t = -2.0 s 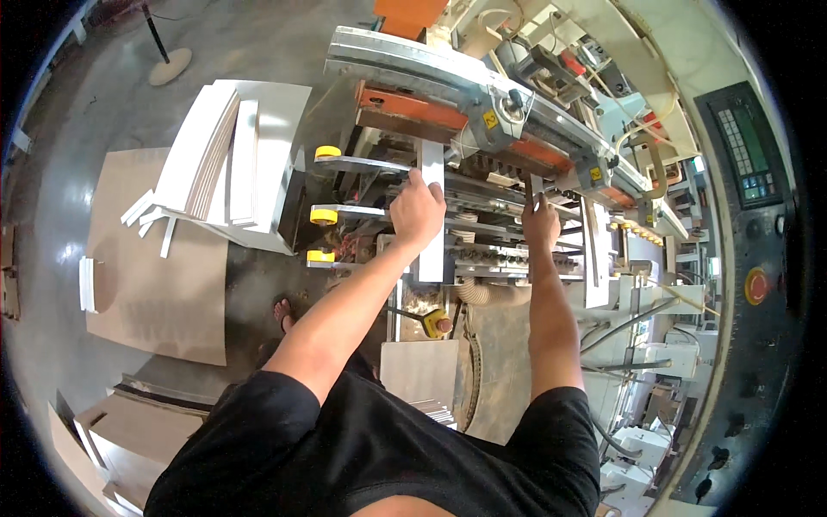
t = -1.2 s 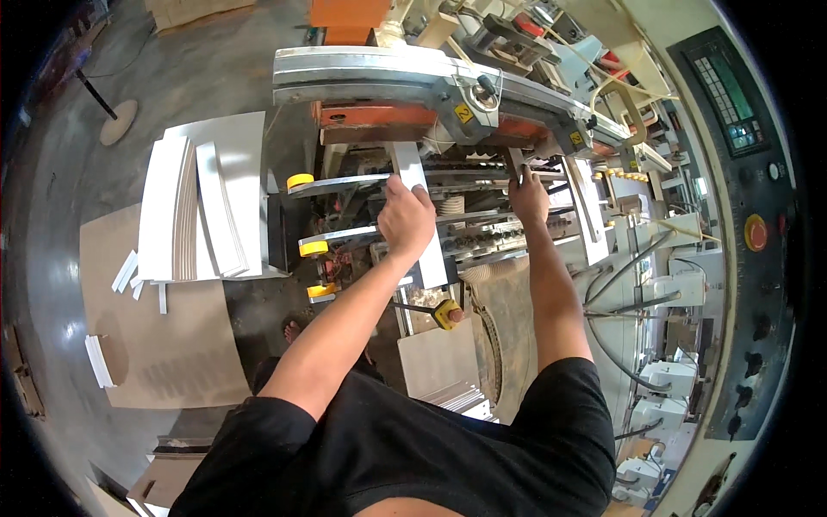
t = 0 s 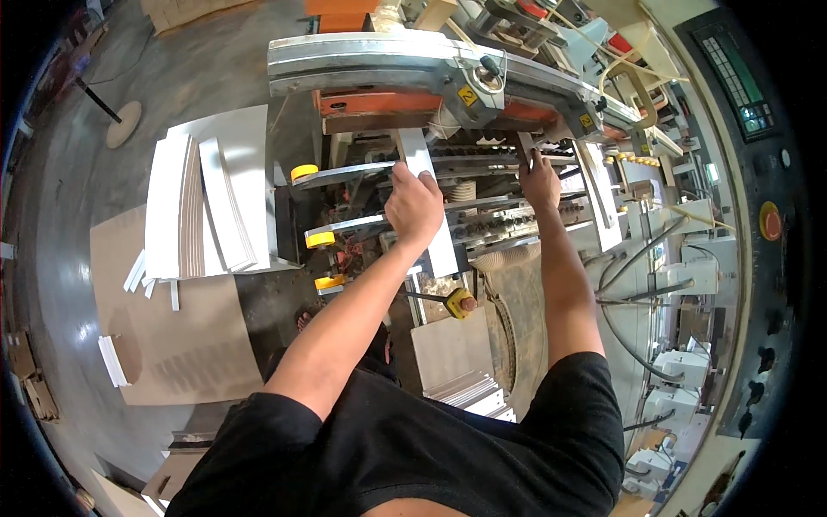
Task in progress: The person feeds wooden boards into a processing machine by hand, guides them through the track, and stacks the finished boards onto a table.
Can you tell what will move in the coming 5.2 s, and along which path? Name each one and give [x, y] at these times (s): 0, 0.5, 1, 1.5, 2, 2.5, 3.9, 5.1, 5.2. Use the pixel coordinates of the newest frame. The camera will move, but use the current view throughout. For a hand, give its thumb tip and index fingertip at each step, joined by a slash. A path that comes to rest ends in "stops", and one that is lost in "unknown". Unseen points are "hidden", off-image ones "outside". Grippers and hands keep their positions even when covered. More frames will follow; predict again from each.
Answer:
pair of narrow white boards: [538, 182] [538, 183] [538, 184] [538, 185] [538, 185] [538, 183] [528, 199] [536, 180] [536, 181]
right hand: [524, 165]/[534, 154] [523, 166]/[534, 154] [523, 165]/[533, 153] [522, 166]/[533, 155] [523, 165]/[533, 153] [523, 164]/[533, 153] [521, 182]/[527, 168] [522, 167]/[532, 153] [523, 165]/[533, 151]

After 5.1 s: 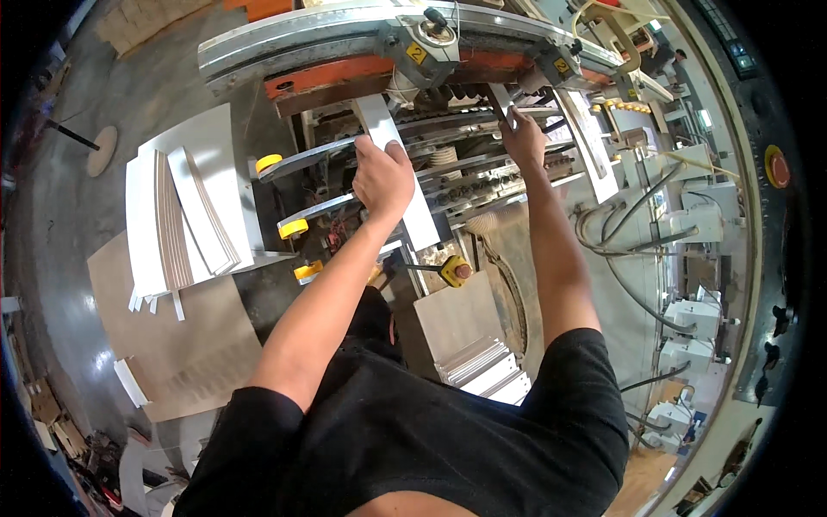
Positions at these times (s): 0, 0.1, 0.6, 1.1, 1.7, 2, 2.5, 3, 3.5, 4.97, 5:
pair of narrow white boards: [398, 169] [399, 170] [350, 197] [372, 194] [389, 192] [402, 187] [394, 181] [386, 168] [380, 171] [393, 173] [393, 174]
left hand: [394, 143]/[372, 145] [390, 144]/[367, 147] [354, 168]/[329, 166] [393, 166]/[356, 151] [406, 159]/[369, 154] [426, 162]/[382, 158] [406, 166]/[376, 162] [393, 145]/[371, 147] [389, 148]/[366, 152] [398, 138]/[364, 143] [397, 139]/[363, 143]

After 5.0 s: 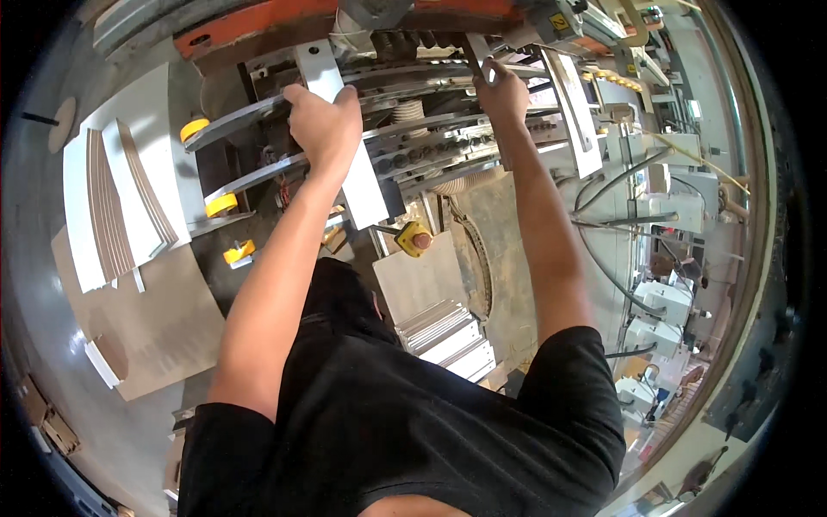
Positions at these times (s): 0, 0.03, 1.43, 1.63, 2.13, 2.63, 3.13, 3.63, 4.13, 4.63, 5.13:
left hand: [349, 91]/[310, 96] [348, 91]/[308, 97] [329, 84]/[282, 84] [324, 106]/[295, 98] [321, 112]/[306, 107] [330, 112]/[315, 99] [335, 116]/[317, 111] [338, 117]/[314, 100] [331, 114]/[316, 108] stops

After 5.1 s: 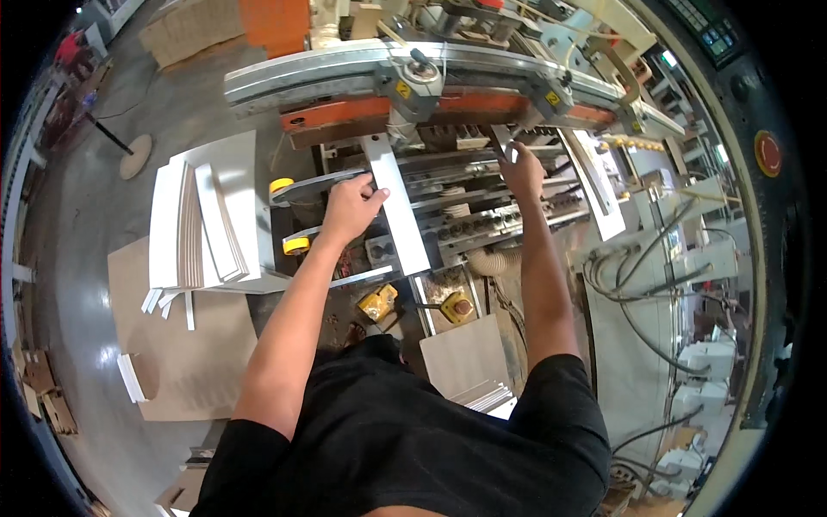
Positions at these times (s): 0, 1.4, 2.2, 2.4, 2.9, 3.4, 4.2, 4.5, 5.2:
pair of narrow white boards: [395, 203] [396, 201] [257, 260] [257, 260] [257, 260] [257, 260] [257, 260] [325, 223] [271, 298]
pair of narrow white boards: [519, 174] [521, 172] [482, 237] [452, 260] [384, 257] [379, 258] [302, 245] [277, 269] [291, 272]
left hand: [387, 192]/[378, 182] [390, 191]/[377, 188] [375, 212]/[370, 197] [401, 252]/[401, 237] [381, 273]/[392, 283] [371, 279]/[390, 275] [284, 288]/[326, 243] [267, 245]/[290, 245] [293, 254]/[307, 239]
right hand: [502, 160]/[512, 147] [504, 160]/[512, 149] [490, 207]/[485, 202] [472, 230]/[452, 222] [405, 221]/[405, 202] [382, 226]/[412, 211] [320, 303]/[337, 264] [346, 227]/[375, 204] [361, 283]/[354, 253]

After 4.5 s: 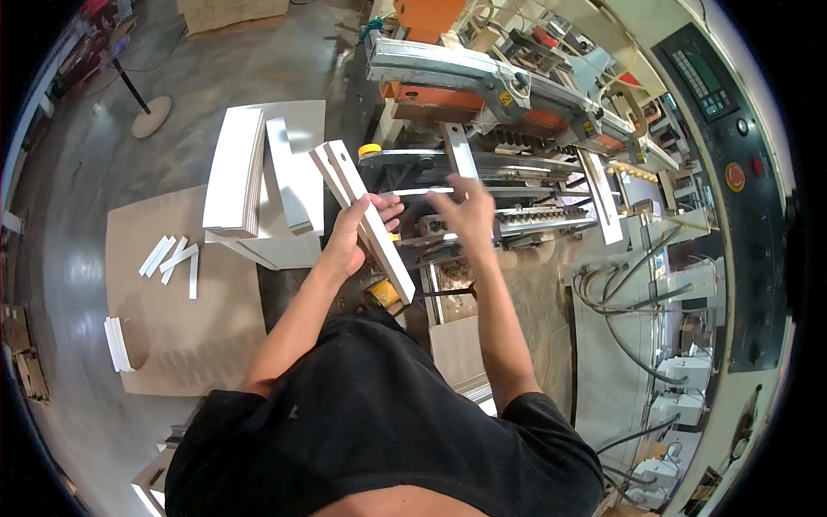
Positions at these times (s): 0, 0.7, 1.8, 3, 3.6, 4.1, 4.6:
pair of narrow white boards: [464, 174] [420, 223] [397, 236] [410, 251] [395, 263] [467, 344] [539, 397]
pair of narrow white boards: [366, 220] [374, 225] [376, 239] [387, 258] [371, 265] [447, 343] [532, 394]
left hand: [364, 195]/[380, 200] [386, 207]/[393, 198] [377, 202]/[391, 203] [338, 156]/[342, 161] [336, 176]/[345, 183] [423, 222]/[418, 210] [426, 169]/[411, 146]
right hand: [430, 194]/[451, 181] [439, 242]/[432, 217] [393, 264]/[407, 230] [388, 256]/[374, 220] [360, 257]/[353, 225] [396, 345]/[423, 287] [465, 377]/[495, 354]

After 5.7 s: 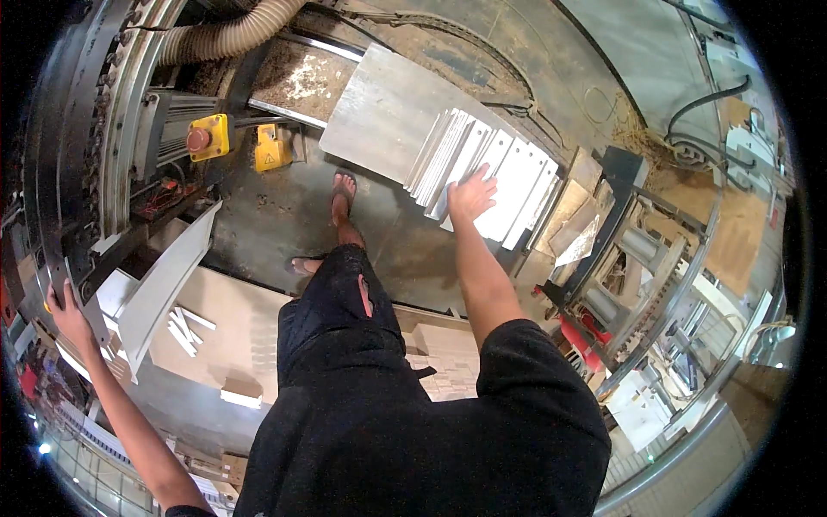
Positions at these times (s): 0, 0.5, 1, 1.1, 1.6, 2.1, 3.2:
pair of narrow white boards: [473, 180] [467, 177] [449, 198] [449, 198] [449, 198] hidden hidden
pair of narrow white boards: [469, 184] [463, 181] [454, 201] [454, 201] [454, 201] hidden hidden
left hand: [63, 284]/[52, 280] [68, 276]/[59, 278] [75, 244]/[61, 249] [76, 256]/[63, 261] [102, 313]/[89, 306] [267, 336]/[273, 332] [219, 324]/[228, 320]
right hand: [460, 186]/[488, 168] [464, 190]/[466, 177] [391, 210]/[393, 202] [370, 210]/[372, 207] [257, 214]/[263, 196] [106, 328]/[78, 315] [105, 336]/[76, 310]

